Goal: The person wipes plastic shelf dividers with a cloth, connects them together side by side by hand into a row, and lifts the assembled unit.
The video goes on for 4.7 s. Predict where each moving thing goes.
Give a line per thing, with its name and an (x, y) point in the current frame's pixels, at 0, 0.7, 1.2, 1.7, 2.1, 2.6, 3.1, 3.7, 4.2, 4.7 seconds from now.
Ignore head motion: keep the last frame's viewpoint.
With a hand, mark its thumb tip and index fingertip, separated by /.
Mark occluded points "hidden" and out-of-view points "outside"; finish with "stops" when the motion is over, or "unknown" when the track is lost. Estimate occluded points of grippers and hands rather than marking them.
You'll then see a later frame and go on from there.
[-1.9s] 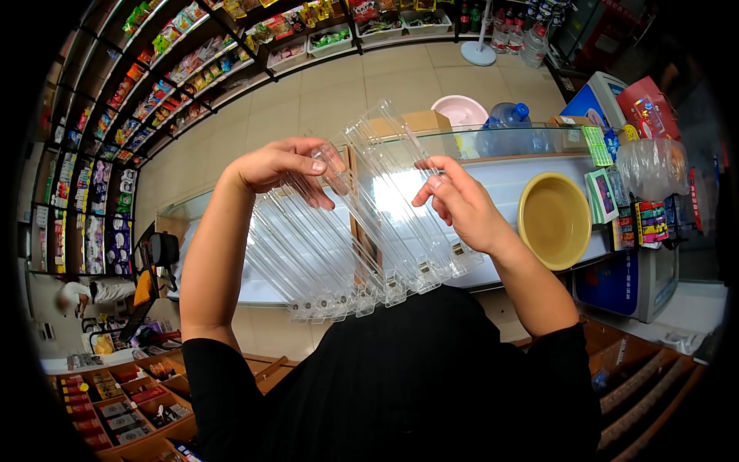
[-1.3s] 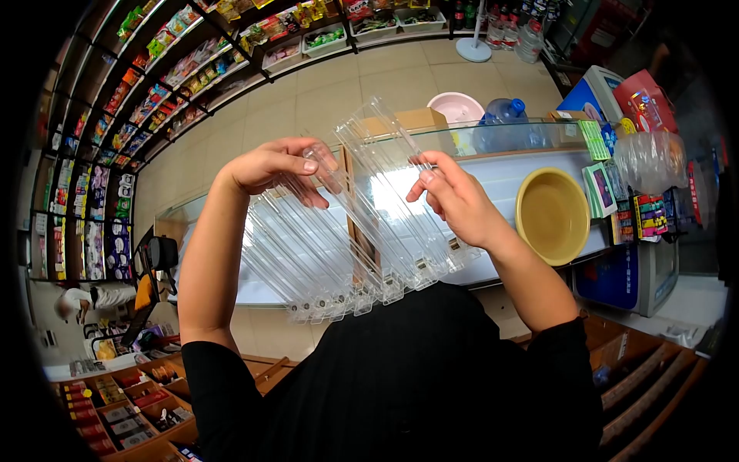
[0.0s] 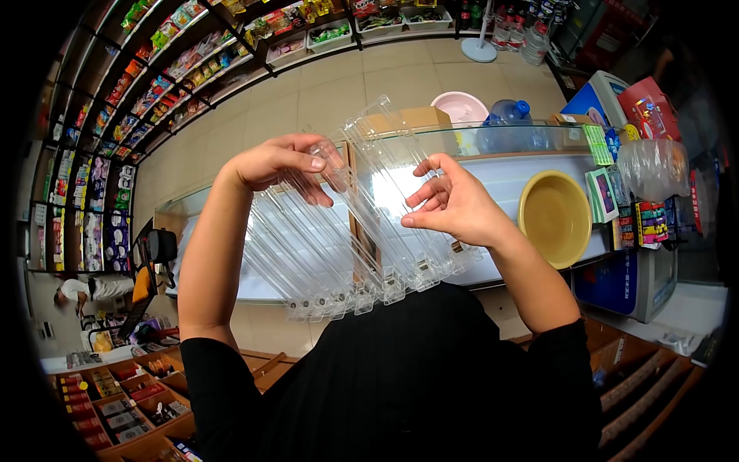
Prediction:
row of clear plastic shelf dividers: (350, 224) (352, 225) (356, 223) (357, 242) (299, 260) (254, 269) (220, 285) (213, 299) (229, 290) (238, 288)
left hand: (322, 163)/(338, 163) (330, 164)/(345, 164) (335, 164)/(347, 165) (335, 180)/(349, 179) (277, 196)/(297, 195) (229, 220)/(249, 216) (194, 242)/(211, 240) (185, 259)/(199, 260) (197, 246)/(211, 249) (201, 238)/(213, 242)
right hand: (405, 221)/(417, 177) (373, 156)/(383, 119) (372, 155)/(387, 120) (377, 173)/(395, 140) (377, 291)/(390, 251) (321, 304)/(332, 271) (274, 306)/(280, 278) (264, 299)/(269, 274) (282, 307)/(280, 291) (283, 312)/(277, 293)

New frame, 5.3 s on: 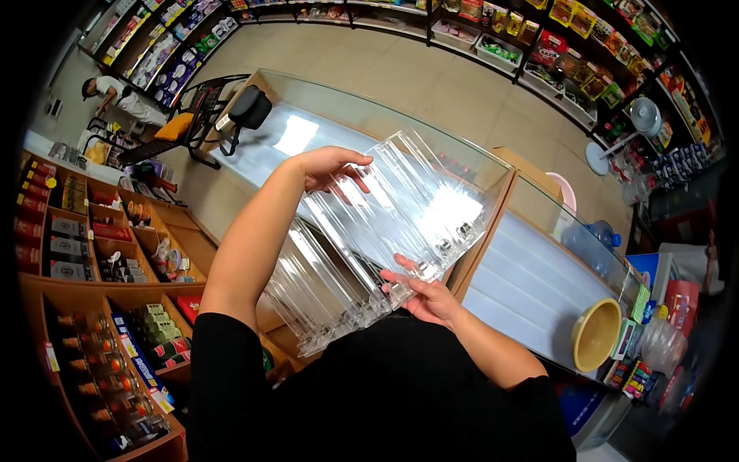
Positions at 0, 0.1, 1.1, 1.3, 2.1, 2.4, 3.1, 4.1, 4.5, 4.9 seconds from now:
row of clear plastic shelf dividers: (369, 240) (368, 241) (389, 218) (408, 217) (482, 239) (498, 252) (520, 338) (532, 460) outside outside
left hand: (371, 159)/(367, 175) (371, 160)/(368, 176) (275, 271)/(285, 265) (301, 287)/(319, 277) (368, 268)/(374, 247) (385, 248)/(394, 231) (456, 270)/(466, 259) (555, 409)/(558, 398) (573, 433)/(577, 420) (586, 445)/(594, 434)
right hand: (412, 279)/(396, 256) (410, 280)/(395, 257) (449, 263)/(437, 238) (460, 264)/(451, 239) (503, 298)/(502, 274) (498, 312)/(503, 292) (483, 382)/(494, 369) outside outside outside

